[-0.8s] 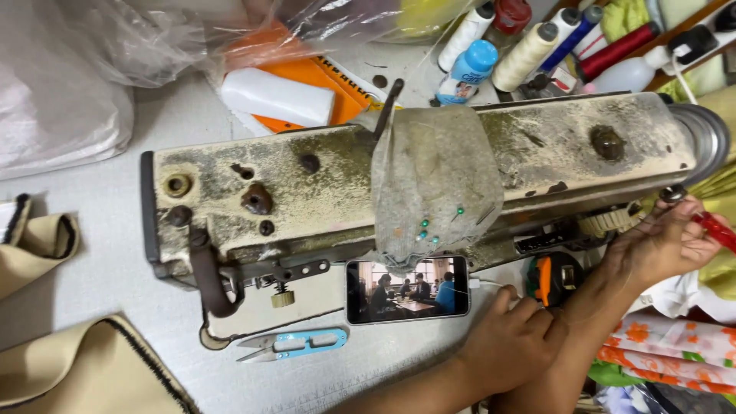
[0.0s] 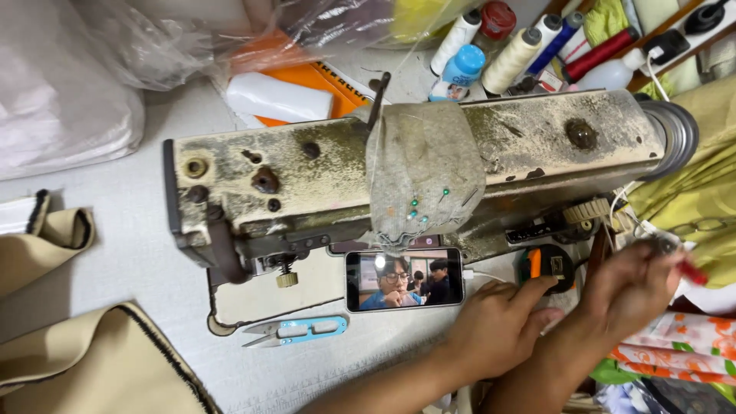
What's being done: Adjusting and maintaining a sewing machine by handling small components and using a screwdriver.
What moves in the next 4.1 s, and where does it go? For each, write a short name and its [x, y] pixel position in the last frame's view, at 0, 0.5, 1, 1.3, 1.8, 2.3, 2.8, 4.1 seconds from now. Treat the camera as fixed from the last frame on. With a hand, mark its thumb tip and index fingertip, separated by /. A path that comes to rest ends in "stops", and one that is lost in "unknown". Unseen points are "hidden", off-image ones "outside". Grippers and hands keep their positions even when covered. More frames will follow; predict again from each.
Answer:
red-handled screwdriver: [687, 269] [441, 368] [427, 346] [334, 300] [321, 291] stops
small metal bobbin case: [665, 245] [405, 396] outside outside outside [297, 404] [290, 379] outside
left hand: [553, 316]/[551, 282] outside/[406, 381] outside/[325, 413] outside outside [302, 400]/[300, 381] [298, 392]/[288, 366] outside
right hand: [676, 258]/[682, 244] [419, 386]/[434, 365] [400, 368]/[396, 346] [349, 322]/[345, 310] outside/[306, 410] outside [361, 413]/[348, 403] [362, 376]/[360, 373]

